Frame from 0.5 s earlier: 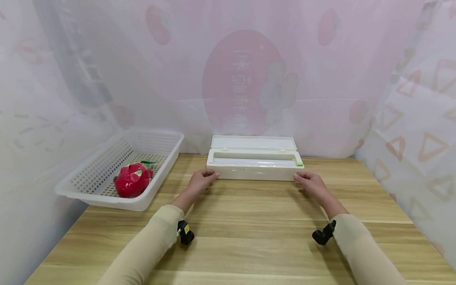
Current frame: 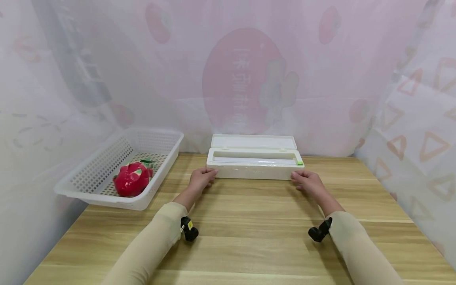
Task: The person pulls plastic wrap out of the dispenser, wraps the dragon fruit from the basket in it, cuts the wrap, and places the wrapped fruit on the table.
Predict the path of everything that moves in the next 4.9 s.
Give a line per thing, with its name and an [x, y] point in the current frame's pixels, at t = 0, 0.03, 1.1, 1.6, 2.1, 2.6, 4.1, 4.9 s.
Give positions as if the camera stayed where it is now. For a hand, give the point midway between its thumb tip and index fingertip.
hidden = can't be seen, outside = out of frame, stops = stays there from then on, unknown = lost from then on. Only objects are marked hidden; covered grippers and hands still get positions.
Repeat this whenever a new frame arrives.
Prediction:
left hand: [211, 171] [211, 171] [210, 170] [211, 170] [211, 169] [214, 167] [212, 162] [210, 156]
right hand: [286, 173] [286, 173] [284, 173] [285, 173] [286, 173] [284, 170] [287, 164] [290, 159]

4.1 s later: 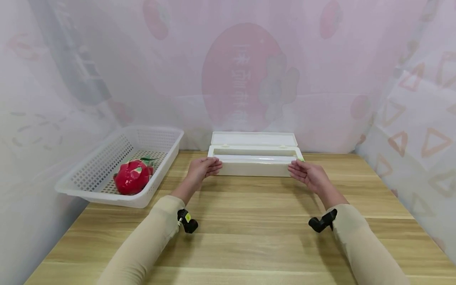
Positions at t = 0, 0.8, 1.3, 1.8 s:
left hand: [212, 159] [210, 153] [208, 150] [207, 146]
right hand: [287, 161] [291, 157] [294, 154] [297, 150]

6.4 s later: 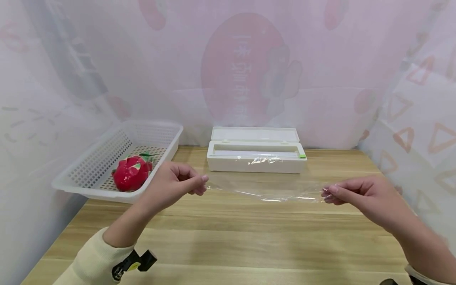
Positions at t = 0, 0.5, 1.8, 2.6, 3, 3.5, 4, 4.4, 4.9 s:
clear plastic wrap sheet: [262, 176] [260, 184] [256, 203] [256, 206] stops
left hand: [200, 184] [204, 201] [202, 235] [206, 226] [209, 221] [209, 225] [207, 227] [205, 224] [200, 208]
right hand: [320, 191] [310, 203] [302, 242] [293, 233] [290, 228] [291, 232] stops

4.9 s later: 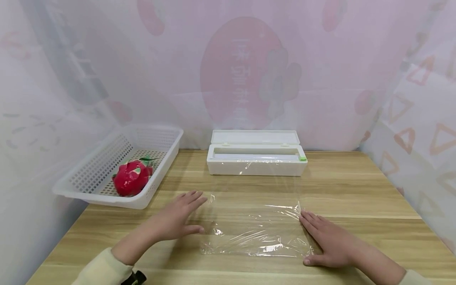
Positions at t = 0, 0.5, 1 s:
left hand: [200, 212] [181, 184] [148, 159]

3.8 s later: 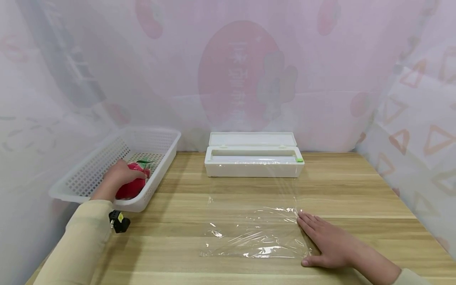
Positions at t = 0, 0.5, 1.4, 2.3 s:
red dragon fruit with green leaves: [130, 180] [131, 172] [135, 157] [140, 151]
left hand: [130, 172] [131, 166] [135, 158] [138, 155]

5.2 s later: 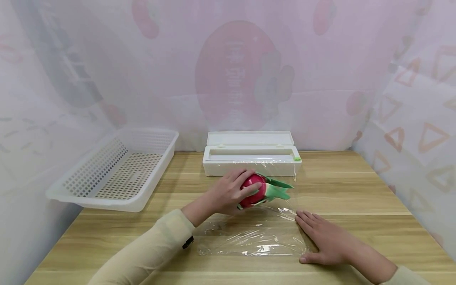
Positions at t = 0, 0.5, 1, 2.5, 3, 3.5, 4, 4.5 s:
red dragon fruit with green leaves: [253, 190] [253, 192] [253, 193] [253, 199] [253, 200] [252, 198] stops
left hand: [249, 197] [249, 198] [249, 199] [248, 212] [248, 212] [241, 211] [220, 221] [207, 235]

